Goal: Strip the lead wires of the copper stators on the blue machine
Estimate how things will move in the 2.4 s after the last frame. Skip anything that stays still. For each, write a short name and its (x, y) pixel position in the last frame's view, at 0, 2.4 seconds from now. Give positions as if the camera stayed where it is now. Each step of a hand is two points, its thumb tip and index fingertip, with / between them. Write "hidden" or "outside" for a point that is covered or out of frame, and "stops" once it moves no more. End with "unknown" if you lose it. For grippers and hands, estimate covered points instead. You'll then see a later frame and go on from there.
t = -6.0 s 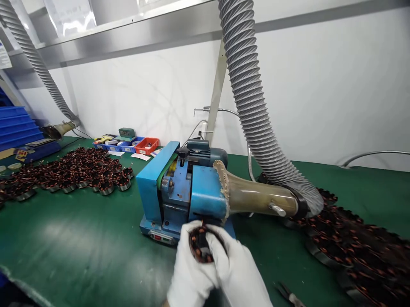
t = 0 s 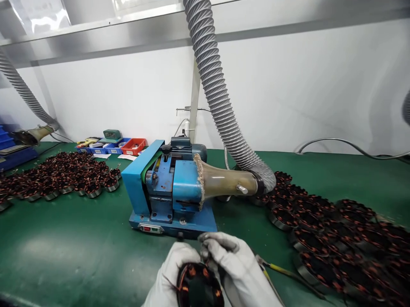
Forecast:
right hand: (208, 235)/(207, 237) (222, 222)/(217, 220)

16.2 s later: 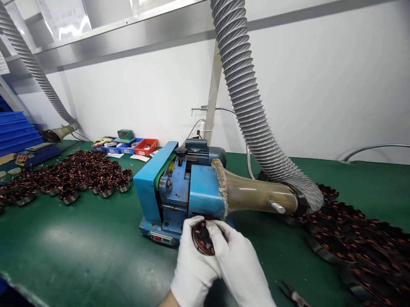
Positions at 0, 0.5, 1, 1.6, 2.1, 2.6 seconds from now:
copper-wound stator: (208, 238) (208, 272) outside outside (206, 245) (206, 256)

